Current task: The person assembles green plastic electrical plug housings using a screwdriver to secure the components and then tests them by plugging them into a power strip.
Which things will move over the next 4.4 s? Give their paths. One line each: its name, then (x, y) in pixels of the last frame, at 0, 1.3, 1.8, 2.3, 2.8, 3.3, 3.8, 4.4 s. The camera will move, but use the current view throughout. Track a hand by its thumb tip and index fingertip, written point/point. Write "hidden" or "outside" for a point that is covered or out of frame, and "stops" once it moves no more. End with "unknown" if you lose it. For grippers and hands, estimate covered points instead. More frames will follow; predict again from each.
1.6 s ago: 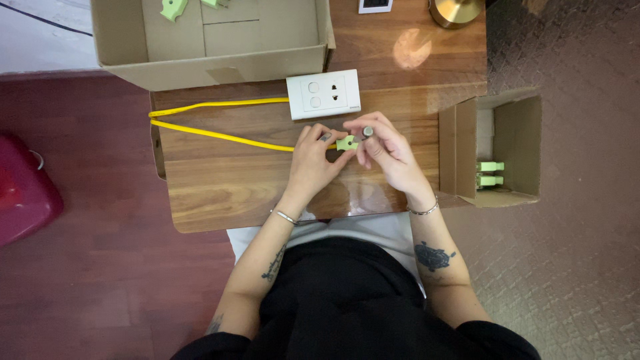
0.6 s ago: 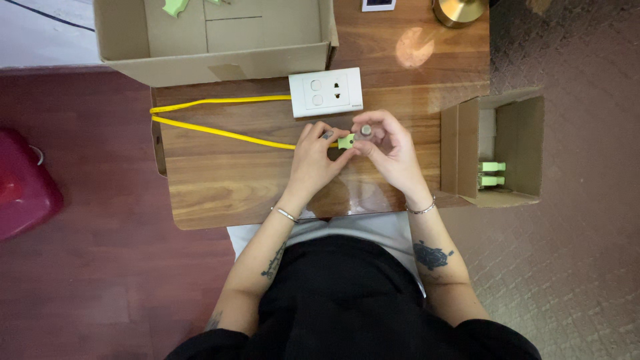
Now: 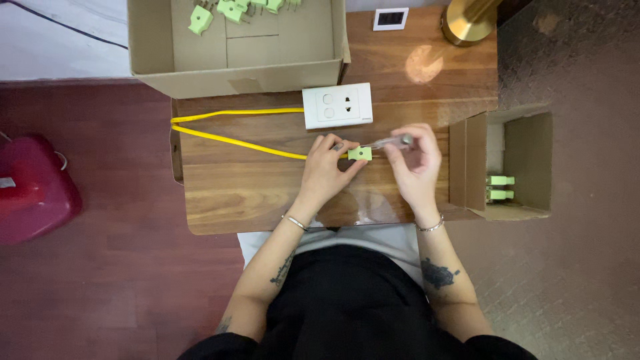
clear-handled screwdriver: (388, 142) (413, 124) stops
green plug cover: (360, 153) (360, 153) (357, 159) (357, 164) (356, 162) (356, 162) (371, 141) (365, 148)
left hand: (362, 164)/(356, 148) (359, 165)/(356, 147) (356, 169)/(353, 154) (353, 175)/(355, 157) (342, 168)/(341, 166) stops
right hand: (384, 142)/(393, 133) (383, 152)/(372, 145) (376, 157)/(371, 146) (361, 169)/(360, 155) (360, 170)/(361, 156) (358, 172)/(359, 155) (374, 149)/(377, 133) (375, 151)/(365, 140)

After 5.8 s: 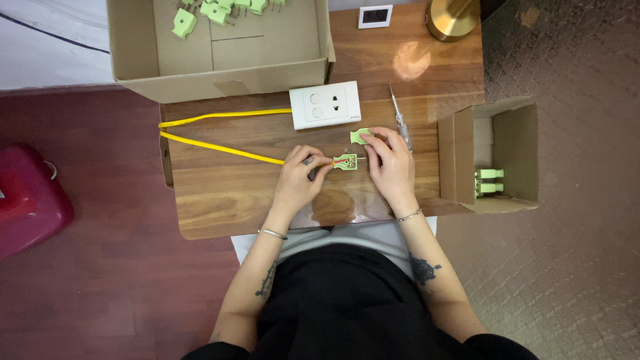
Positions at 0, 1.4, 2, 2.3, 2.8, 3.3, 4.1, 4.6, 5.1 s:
left hand: (332, 165)/(331, 165) (331, 166)/(330, 165) (331, 166)/(330, 165) (332, 165)/(331, 164) (331, 166)/(331, 164) (332, 165)/(331, 164) (331, 166)/(331, 165) (316, 170)/(332, 165) (314, 165)/(319, 163)
right hand: (367, 145)/(361, 139) (363, 158)/(362, 157) (373, 153)/(369, 150) (372, 152)/(369, 149) (360, 169)/(360, 166) (362, 167)/(362, 165) (371, 157)/(369, 156) (353, 167)/(353, 154) (353, 168)/(354, 154)

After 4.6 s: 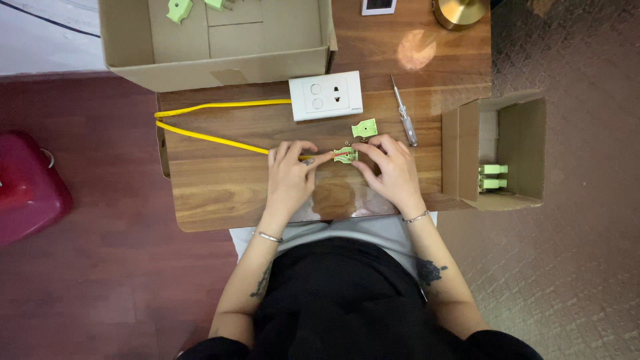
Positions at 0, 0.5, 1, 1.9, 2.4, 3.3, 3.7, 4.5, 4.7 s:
left hand: (315, 163)/(332, 159) (313, 158)/(319, 156) (323, 141)/(328, 138) (317, 143)/(321, 137) (343, 165)/(342, 149) stops
right hand: (354, 161)/(354, 147) (354, 162)/(354, 147) (354, 161)/(355, 147) (354, 162)/(353, 147) (354, 163)/(354, 147) (368, 153)/(368, 150) (367, 154)/(367, 151) (359, 160)/(359, 158) (360, 159)/(359, 158)

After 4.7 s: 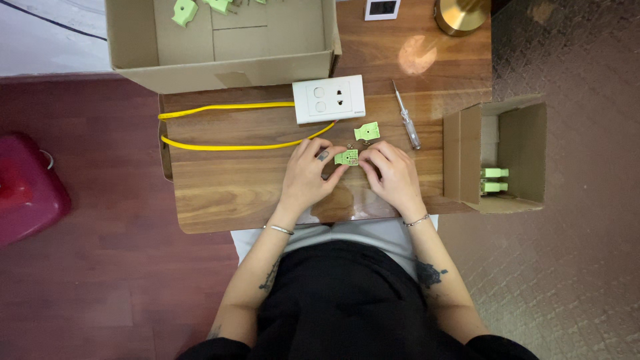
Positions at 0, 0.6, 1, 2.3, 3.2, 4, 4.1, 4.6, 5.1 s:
metal plug prong: (367, 143) (367, 143) (367, 143) (361, 155) stops
right hand: (362, 161)/(361, 160) (360, 161)/(360, 160) (359, 161)/(358, 160) (366, 154)/(365, 155) (358, 160)/(359, 156) (374, 144)/(370, 132) (370, 146)/(375, 136) (380, 141)/(376, 135) (374, 146)/(379, 129)

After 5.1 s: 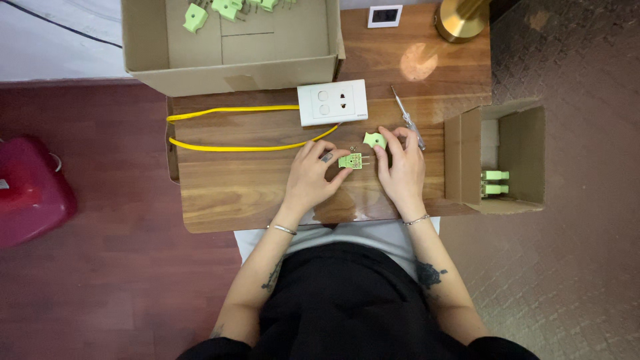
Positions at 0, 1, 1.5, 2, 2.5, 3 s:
green plug cover: (375, 140) (375, 140) (353, 160) stops
right hand: (377, 148)/(381, 131) (375, 151)/(382, 134) (358, 169)/(358, 152) (357, 171)/(355, 153) (357, 172)/(355, 155) (360, 169)/(359, 157)

